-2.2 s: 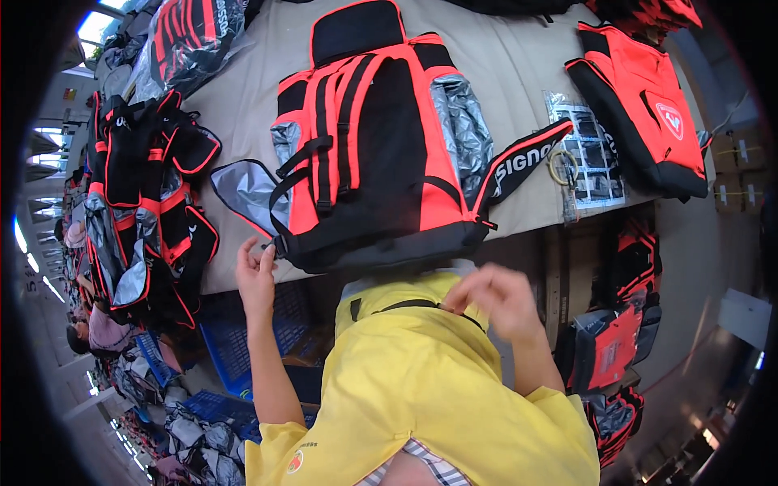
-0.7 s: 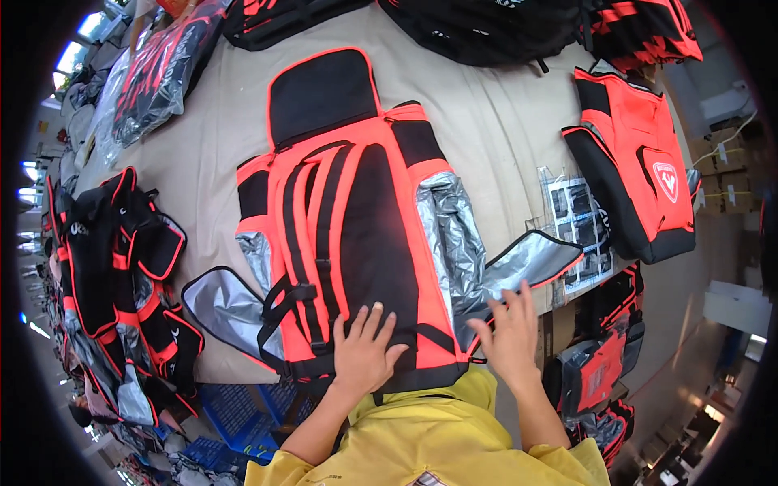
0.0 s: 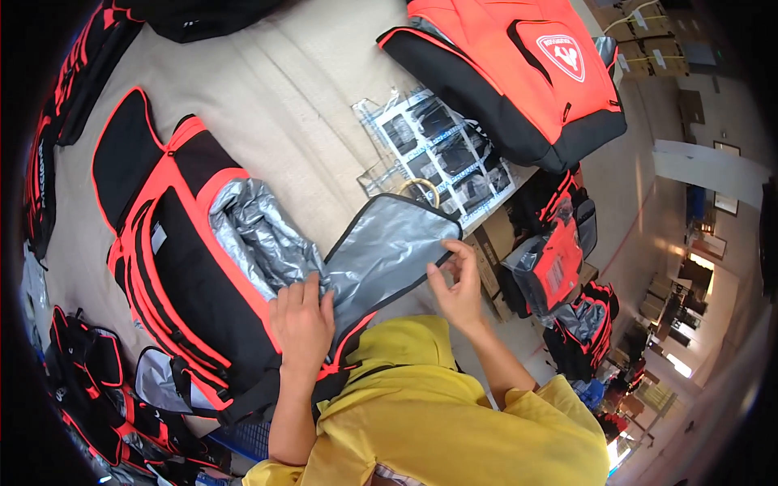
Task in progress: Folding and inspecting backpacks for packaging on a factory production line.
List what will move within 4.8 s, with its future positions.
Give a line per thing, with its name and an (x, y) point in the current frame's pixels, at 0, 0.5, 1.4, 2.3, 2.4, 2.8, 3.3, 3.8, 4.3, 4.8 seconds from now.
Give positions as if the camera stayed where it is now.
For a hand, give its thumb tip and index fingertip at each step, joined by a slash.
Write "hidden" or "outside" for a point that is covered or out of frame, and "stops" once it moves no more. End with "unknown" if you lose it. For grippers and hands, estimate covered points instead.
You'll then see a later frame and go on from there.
red and black Rossignol backpack: (213, 261) (211, 277) (216, 288) (205, 278) (200, 281) (203, 277) (210, 287) (213, 283) (215, 293) (222, 317)
left hand: (331, 297)/(317, 275) (228, 297)/(222, 287) (222, 332)/(215, 338) (242, 322)/(223, 318) (243, 324)/(225, 320) (246, 330)/(225, 322) (240, 320)/(213, 312) (304, 277)/(294, 282) (296, 273)/(291, 267) (319, 414)/(280, 403)
right hand: (431, 268)/(448, 246) (431, 256)/(435, 241) (312, 286)/(303, 273) (260, 319)/(246, 305) (260, 281)/(258, 261) (231, 202)/(237, 175) (330, 279)/(323, 250) (378, 329)/(393, 314) (387, 331)/(404, 318) (353, 380)/(337, 360)

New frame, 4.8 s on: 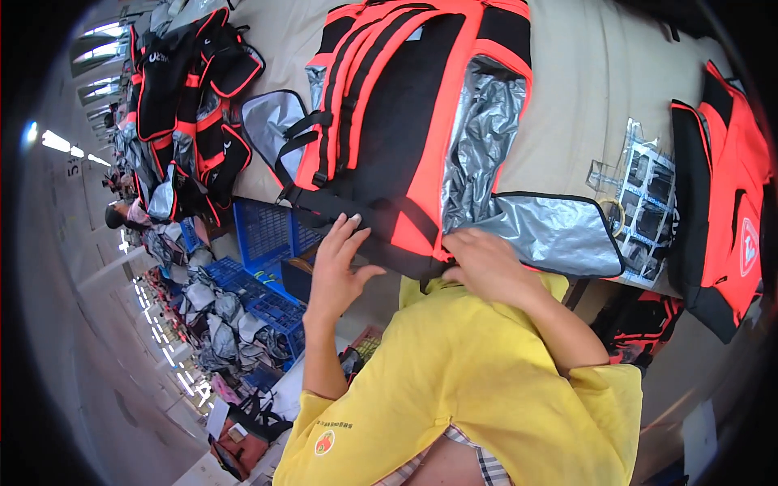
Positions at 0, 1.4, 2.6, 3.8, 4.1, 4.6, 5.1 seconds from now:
red and black Rossignol backpack: (407, 128) (375, 127) (331, 124) (374, 88) (394, 97) (393, 103) (379, 103)
left hand: (381, 272)/(368, 231) (329, 210)/(329, 190) (406, 254)/(420, 242) (313, 110)/(312, 103) (325, 203)/(328, 182) (310, 195)/(316, 172) (337, 179)/(312, 158)
right hand: (446, 275)/(452, 249) (475, 278)/(512, 274) (322, 199)/(314, 177) (434, 105)/(471, 85) (471, 243)/(461, 213) (207, 337)/(188, 319) (211, 335)/(196, 319)

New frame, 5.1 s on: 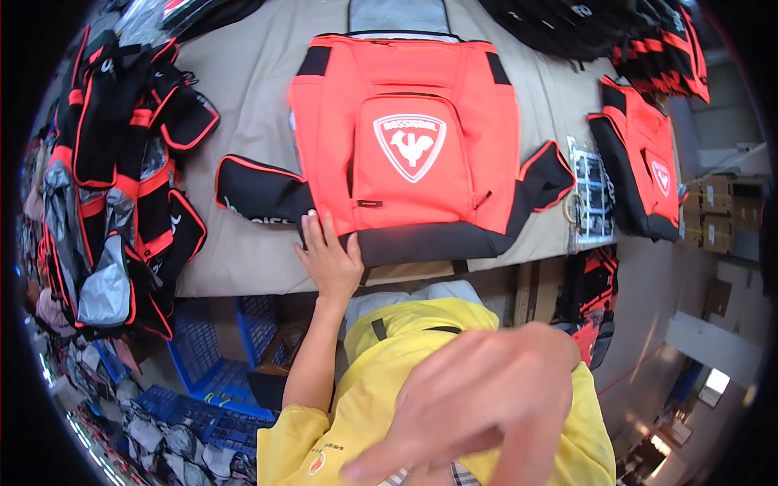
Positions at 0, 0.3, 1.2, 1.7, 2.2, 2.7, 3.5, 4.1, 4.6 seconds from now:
red and black Rossignol backpack: (407, 148) (411, 148) (401, 139) (412, 149) (417, 158) (414, 155) (421, 141) (415, 141) (429, 155)
left hand: (355, 237)/(324, 214) (360, 236)/(337, 206) (353, 235)/(332, 202) (377, 227)/(356, 196) (373, 269)/(372, 269) (368, 271)/(365, 279) (444, 252)/(425, 226) (439, 240)/(420, 219) (416, 232)/(412, 206)
right hand: (432, 450)/(385, 450) (375, 188)/(383, 177) (462, 196)/(473, 184) (485, 270)/(452, 261) (486, 278)/(469, 263) (493, 257)/(495, 243) (418, 144)/(419, 147) (387, 125)/(385, 121) (442, 310)/(434, 293)

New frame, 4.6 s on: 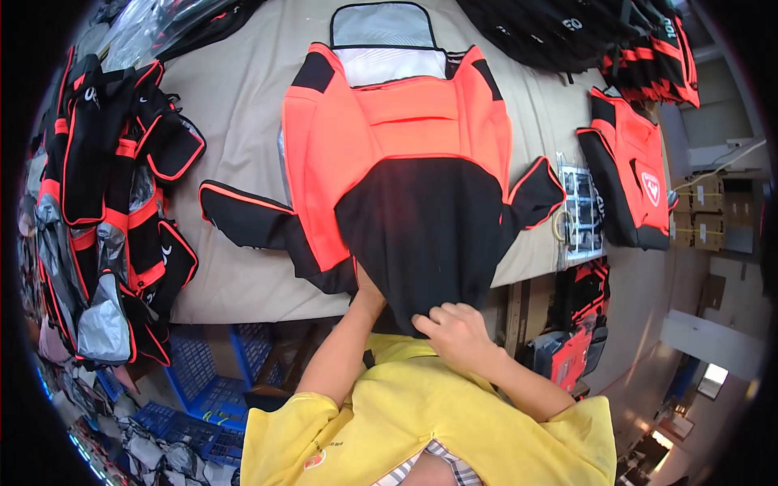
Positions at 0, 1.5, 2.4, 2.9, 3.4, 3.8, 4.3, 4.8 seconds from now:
red and black Rossignol backpack: (407, 182) (388, 173) (377, 145) (392, 187) (389, 182) (382, 180) (378, 172) (389, 178)
left hand: (398, 257)/(393, 233) (373, 277)/(364, 254) (359, 255)/(346, 233) (352, 191)/(325, 165) (353, 196)/(330, 169) (349, 193)/(328, 167) (373, 165)/(358, 142) (420, 131)/(403, 127)
right hand: (429, 337)/(420, 323) (406, 296)/(402, 278) (389, 161)/(392, 147) (390, 177)/(405, 139) (355, 134)/(362, 121) (387, 117)/(389, 118) (407, 97)/(414, 90) (373, 106)/(394, 106)

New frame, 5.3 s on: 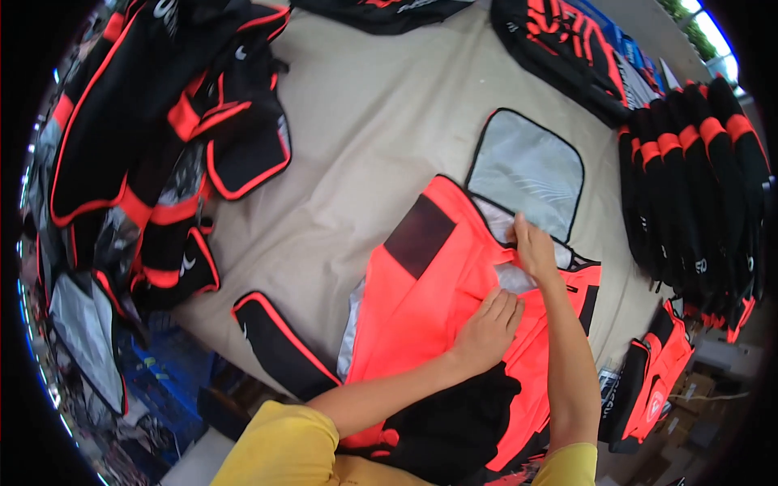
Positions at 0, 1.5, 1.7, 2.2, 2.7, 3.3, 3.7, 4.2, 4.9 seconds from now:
red and black Rossignol backpack: (468, 334) (485, 343) (488, 335) (484, 329) (501, 332) (499, 338) (480, 324) (487, 318) (468, 330)
left hand: (513, 330)/(518, 299) (370, 302)/(367, 273) (348, 254)/(333, 228) (497, 240)/(503, 221) (491, 238)/(499, 220) (494, 238)/(501, 222) (493, 235)/(498, 221) (496, 235)/(501, 222) (509, 241)/(506, 233)
right hand: (515, 217)/(512, 236) (497, 320)/(528, 290) (491, 326)/(524, 297) (559, 276)/(563, 266) (544, 322)/(555, 326) (517, 352)/(523, 339) (659, 413)/(693, 424) (611, 379)/(611, 359) (508, 240)/(526, 234)

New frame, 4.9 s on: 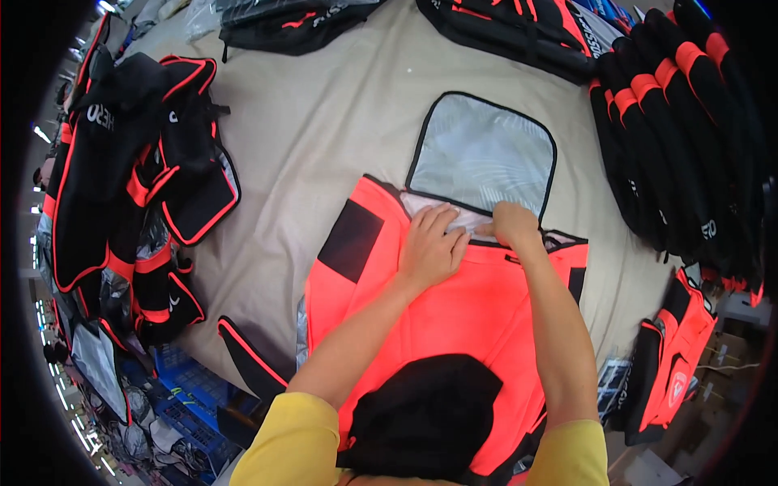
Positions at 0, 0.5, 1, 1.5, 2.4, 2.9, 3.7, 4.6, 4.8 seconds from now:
red and black Rossignol backpack: (438, 334) (419, 360) (422, 357) (422, 346) (432, 324) (429, 330) (431, 326) (426, 364) (431, 364)
left hand: (465, 236)/(463, 227) (404, 388)/(382, 391) (393, 344)/(374, 351) (403, 334)/(385, 342) (452, 240)/(443, 239) (441, 237)/(432, 238) (429, 395)/(434, 367) (265, 428)/(261, 415) (280, 416)/(292, 406)

